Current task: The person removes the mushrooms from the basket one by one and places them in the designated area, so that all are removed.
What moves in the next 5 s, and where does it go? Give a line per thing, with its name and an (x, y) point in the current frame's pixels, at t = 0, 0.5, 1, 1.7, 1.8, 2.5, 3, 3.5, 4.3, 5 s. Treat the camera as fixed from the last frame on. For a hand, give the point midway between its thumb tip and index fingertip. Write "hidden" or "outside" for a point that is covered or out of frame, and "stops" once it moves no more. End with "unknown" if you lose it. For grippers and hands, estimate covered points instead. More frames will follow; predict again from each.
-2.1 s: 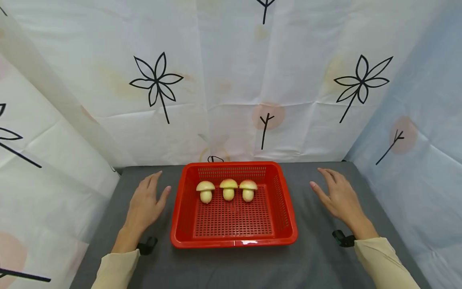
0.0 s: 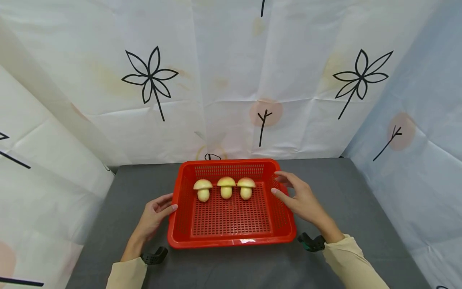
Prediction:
toy mushroom: (246, 188) (246, 188) (246, 188) (246, 188) (246, 188) (244, 187) (242, 187) (241, 187) (247, 183) (286, 173)
right hand: (273, 183) (254, 180) (246, 181) (242, 184) (241, 185) (239, 190) (237, 188) (238, 189) (242, 184) (283, 175)

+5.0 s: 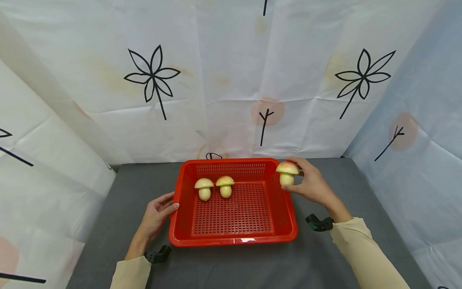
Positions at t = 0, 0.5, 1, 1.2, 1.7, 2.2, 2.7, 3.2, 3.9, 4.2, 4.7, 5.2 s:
toy mushroom: (287, 173) (307, 178) (305, 188) (304, 190) stops
right hand: (284, 175) (305, 178) (303, 188) (302, 191) (301, 192) (300, 191) (302, 182) (293, 174) (264, 170) (248, 171) (231, 177) (223, 183)

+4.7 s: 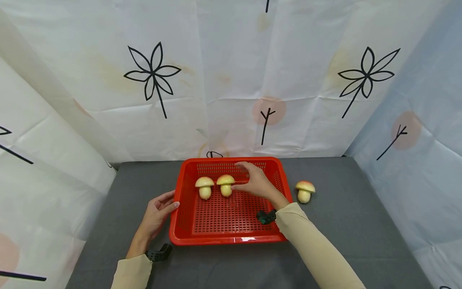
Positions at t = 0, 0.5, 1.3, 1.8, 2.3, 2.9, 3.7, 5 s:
toy mushroom: (226, 185) (226, 185) (225, 187) (224, 187) (224, 185) (230, 181) (254, 181) (317, 176)
right hand: (232, 177) (223, 182) (221, 189) (220, 189) (220, 187) (225, 183) (250, 183) (315, 177)

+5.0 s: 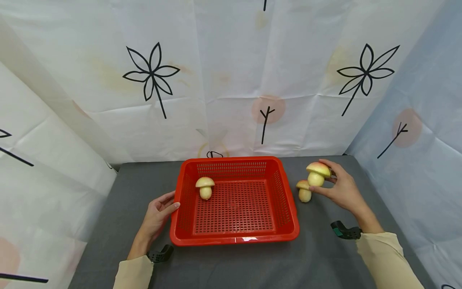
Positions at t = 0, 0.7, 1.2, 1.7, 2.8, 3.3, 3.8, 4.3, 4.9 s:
toy mushroom: (318, 174) (330, 184) (327, 189) stops
right hand: (315, 175) (327, 185) (326, 191) (324, 191) (326, 188) (323, 180) (309, 174) (285, 171) (251, 173)

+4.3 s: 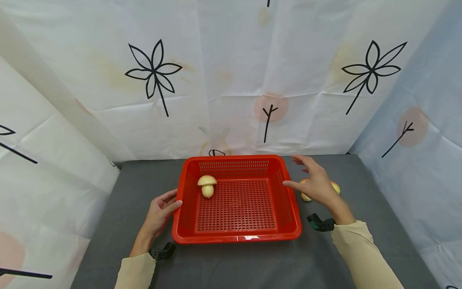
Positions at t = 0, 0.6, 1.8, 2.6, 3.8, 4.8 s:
right hand: (287, 170) (253, 172) (211, 184) (201, 188) (201, 190) (208, 183)

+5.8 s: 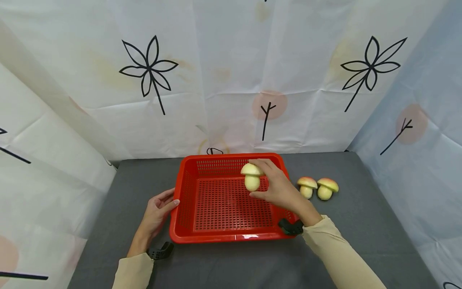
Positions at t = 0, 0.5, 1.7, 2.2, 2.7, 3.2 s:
toy mushroom: (252, 177) (284, 172) (345, 178) (351, 186) (348, 190) (347, 190)
right hand: (248, 179) (281, 175) (342, 179) (349, 187) (346, 192) (346, 192)

